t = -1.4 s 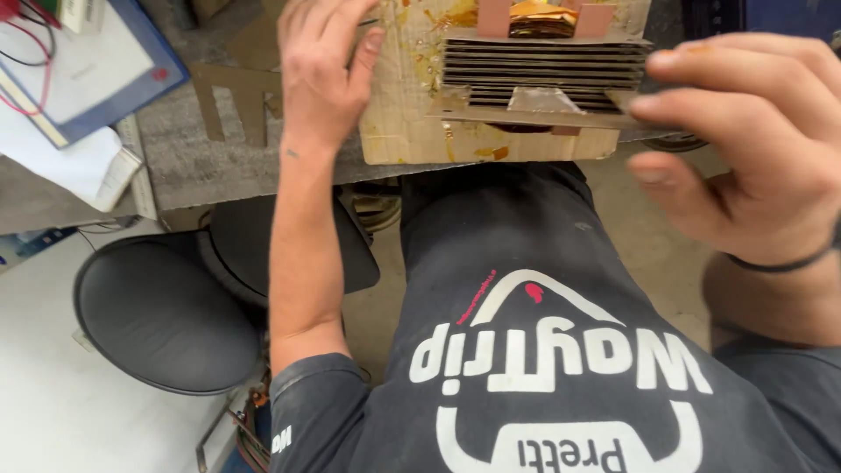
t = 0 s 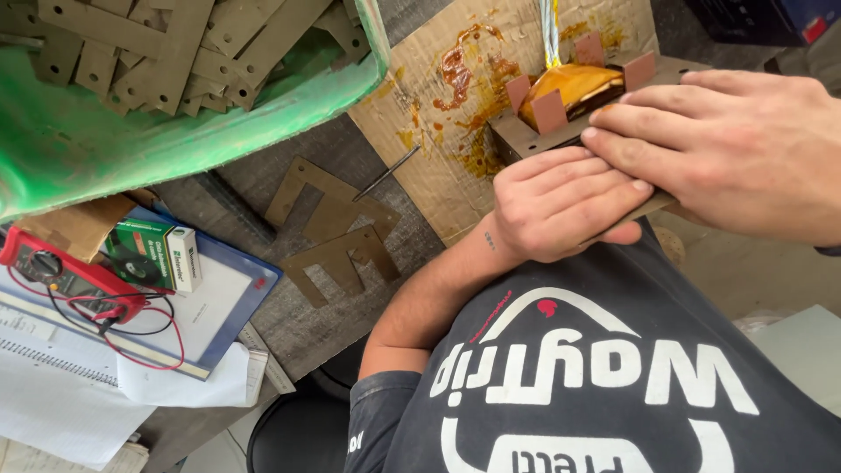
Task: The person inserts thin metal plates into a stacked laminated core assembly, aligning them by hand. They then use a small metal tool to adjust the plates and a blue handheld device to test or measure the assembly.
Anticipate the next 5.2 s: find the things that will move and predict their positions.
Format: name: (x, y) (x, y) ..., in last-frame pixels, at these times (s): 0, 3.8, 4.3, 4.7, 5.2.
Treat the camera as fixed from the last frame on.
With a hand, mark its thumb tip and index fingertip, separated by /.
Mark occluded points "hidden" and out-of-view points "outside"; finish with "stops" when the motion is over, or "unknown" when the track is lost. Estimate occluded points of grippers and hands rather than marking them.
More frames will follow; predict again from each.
laminated transformer core with orange coil: (585, 116) (597, 84) (634, 86) (633, 91) (622, 81)
thin metal lamination plate: (631, 213) hidden (689, 129) (679, 135) (709, 129)
left hand: (640, 233)/(642, 188) (644, 184)/(633, 150) (591, 165)/(611, 147) (580, 157)/(598, 152) (652, 124)/(649, 157)
right hand: (642, 176)/(593, 134) (721, 110)/(703, 84) (734, 91)/(711, 83) (743, 101)/(700, 86) (697, 107)/(649, 124)

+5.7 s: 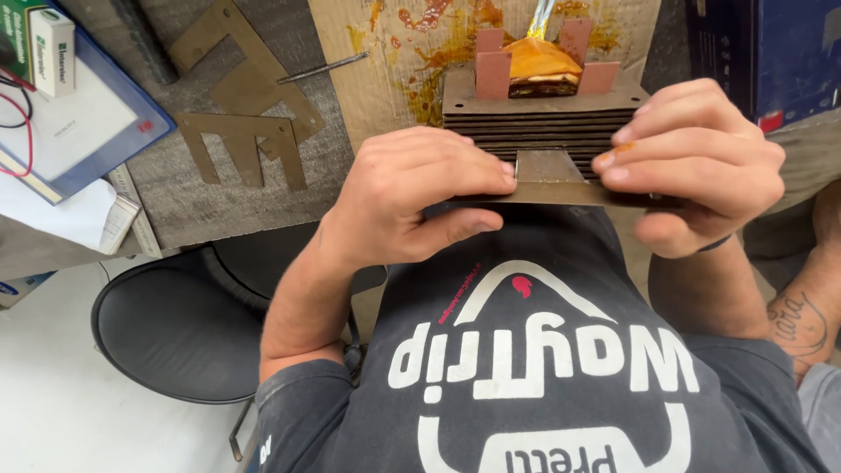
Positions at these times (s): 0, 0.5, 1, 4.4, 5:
laminated transformer core with orange coil: (541, 112) (540, 112) (531, 101) (526, 126) (483, 120)
thin metal lamination plate: (552, 191) (569, 192) (556, 196) (487, 167) (470, 155)
blue box-shaped battery: (773, 55) (773, 55) (773, 55) (642, 223) (625, 212)
left hand: (504, 218)/(509, 187) (525, 220)/(538, 186) (511, 229)/(536, 181) (512, 172)/(528, 160) (495, 149)/(507, 157)
right hand: (649, 231)/(606, 172) (652, 214)/(577, 177) (644, 221)/(560, 180) (637, 362)/(715, 251) (595, 368)/(629, 240)

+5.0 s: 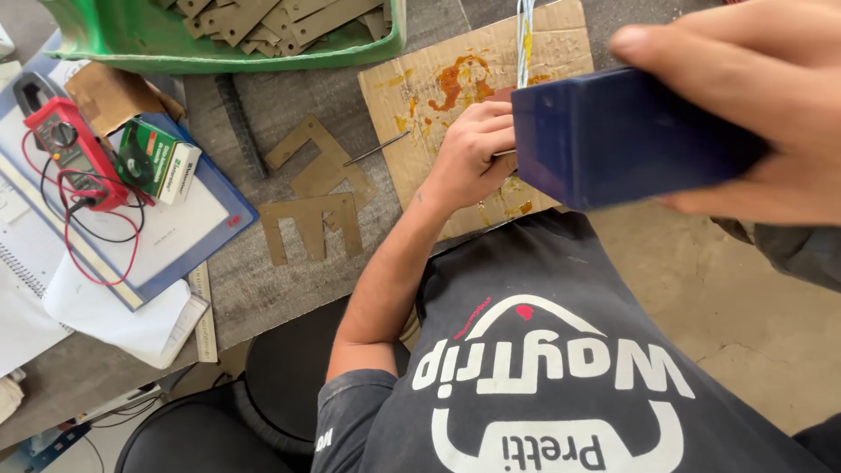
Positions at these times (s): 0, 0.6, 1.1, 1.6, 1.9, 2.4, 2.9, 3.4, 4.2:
laminated transformer core with orange coil: (510, 125) (523, 121) (531, 106) (500, 155) (505, 146) (491, 156) (504, 151) (511, 151) (570, 119)
blue box-shaped battery: (628, 138) (673, 157) (624, 166) (614, 170) (617, 146) (607, 168) (623, 134) (666, 128) (682, 178)
left hand: (523, 141)/(532, 147) (529, 149)/(540, 144) (517, 147)/(529, 146) (536, 162)/(539, 108) (534, 165)/(534, 111) (533, 174)/(530, 112) (529, 177)/(516, 94) (530, 173)/(532, 114) (511, 93)/(527, 99)
right hand: (655, 183)/(630, 34) (657, 186)/(632, 49) (618, 181)/(590, 77) (597, 152)/(559, 88) (624, 172)/(614, 62) (607, 184)/(580, 75) (649, 173)/(630, 113) (672, 183)/(669, 81) (686, 192)/(716, 151)

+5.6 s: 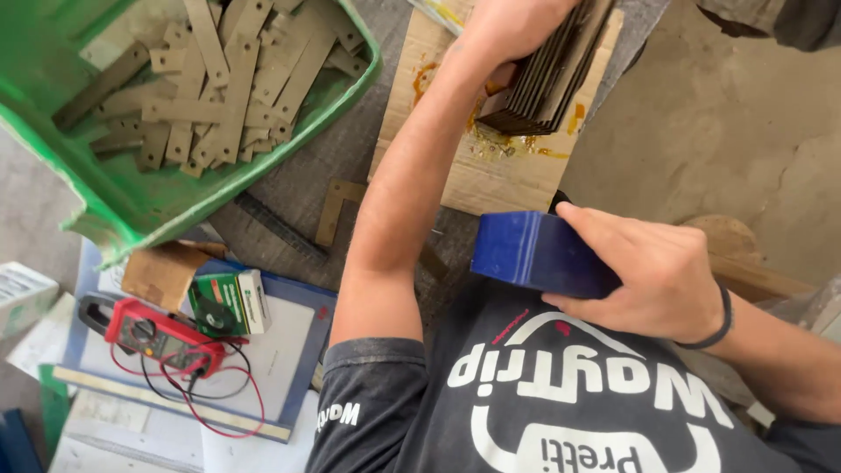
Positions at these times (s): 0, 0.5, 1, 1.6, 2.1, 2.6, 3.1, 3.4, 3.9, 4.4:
laminated transformer core with orange coil: hidden hidden (561, 46) (554, 28) (541, 35) (534, 39) (521, 51) (515, 65) (503, 78) (501, 74)
blue box-shaped battery: (545, 254) (573, 167) (706, 96) outside outside outside outside (605, 11) (594, 11) (591, 9)
right hand: (553, 278)/(573, 198) (577, 225)/(602, 133) (740, 116)/(743, 35) outside outside outside outside outside (605, 1)/outside outside

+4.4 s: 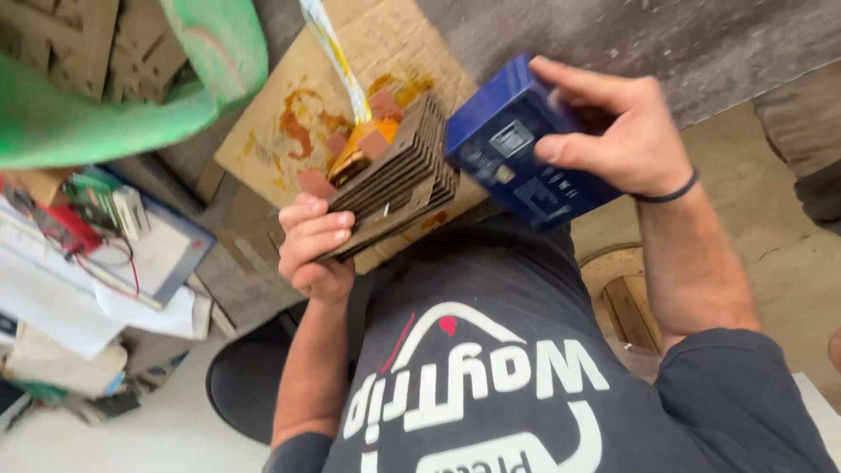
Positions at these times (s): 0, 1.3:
laminated transformer core with orange coil: (388, 177) (363, 251)
blue box-shaped battery: (528, 145) (515, 11)
left hand: (302, 280)/(345, 241) (312, 316)/(330, 264)
right hand: (543, 147)/(542, 63) (525, 85)/(560, 51)

